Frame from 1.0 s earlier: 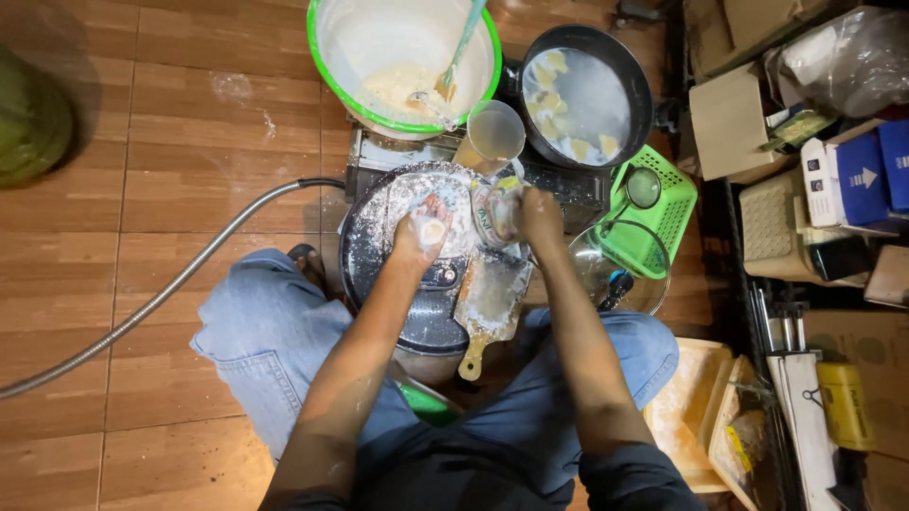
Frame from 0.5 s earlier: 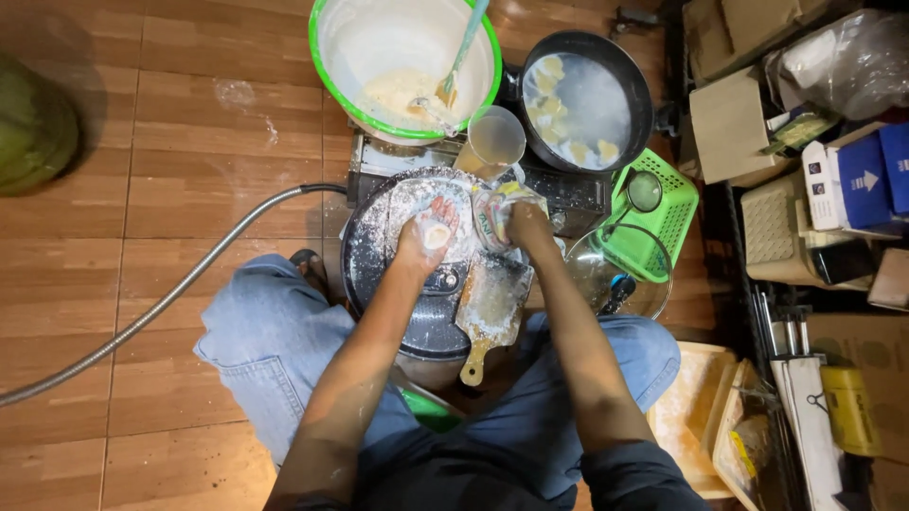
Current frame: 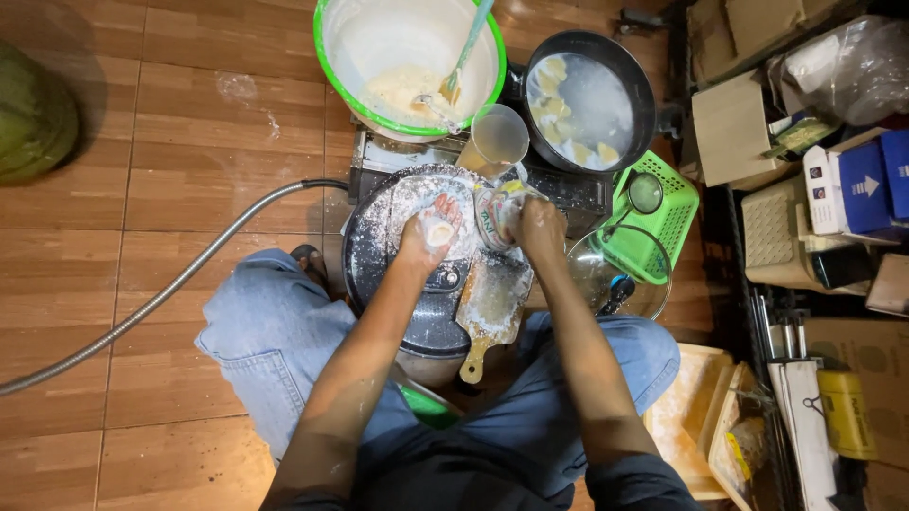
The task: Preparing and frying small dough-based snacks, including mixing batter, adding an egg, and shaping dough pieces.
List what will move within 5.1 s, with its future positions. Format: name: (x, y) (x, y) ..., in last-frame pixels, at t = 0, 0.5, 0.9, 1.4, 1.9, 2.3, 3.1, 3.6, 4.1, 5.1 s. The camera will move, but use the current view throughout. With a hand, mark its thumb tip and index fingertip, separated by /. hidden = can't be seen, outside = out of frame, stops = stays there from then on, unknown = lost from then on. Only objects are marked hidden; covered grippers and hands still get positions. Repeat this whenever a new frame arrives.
left hand: (430, 224)/(439, 212) (430, 209)/(439, 214) (427, 203)/(440, 212) (426, 195)/(435, 206) (421, 210)/(438, 217) (424, 200)/(442, 205) (427, 207)/(444, 219) (424, 210)/(437, 219) (423, 208)/(441, 213) (431, 205)/(442, 219)
right hand: (516, 221)/(523, 218) (452, 248)/(446, 223) (443, 232)/(432, 217) (442, 231)/(432, 212) (441, 244)/(438, 228) (442, 238)/(437, 216) (442, 240)/(434, 223) (437, 242)/(435, 227) (437, 247)/(433, 232) (448, 236)/(439, 215)

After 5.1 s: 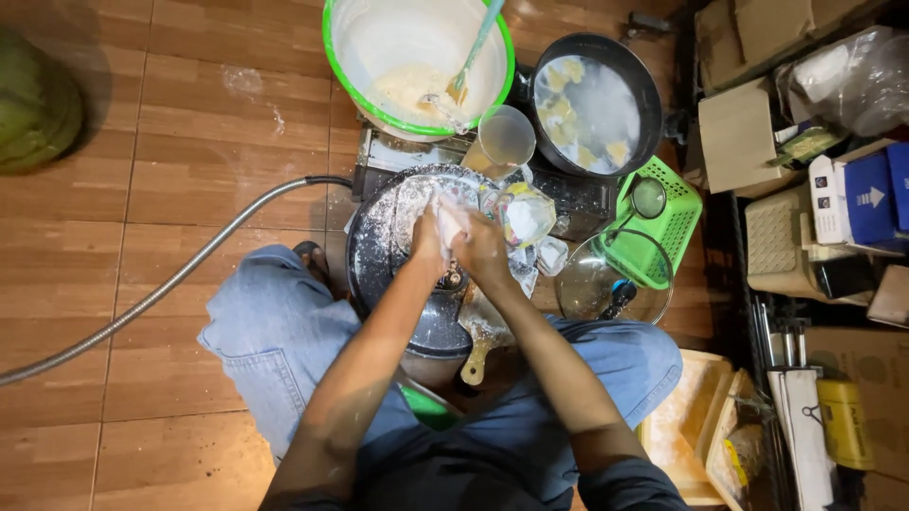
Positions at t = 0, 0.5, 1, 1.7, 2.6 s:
floured dough piece: (449, 224) (446, 228) (476, 215) (457, 214) (454, 209)
left hand: (440, 202)/(450, 215) (437, 206)/(454, 212) (471, 232)/(447, 203) (485, 223)/(470, 218) (483, 211)/(468, 210)
right hand: (457, 233)/(449, 212) (453, 240)/(447, 225) (483, 213)/(479, 205) (512, 166)/(511, 158) (513, 142)/(518, 140)

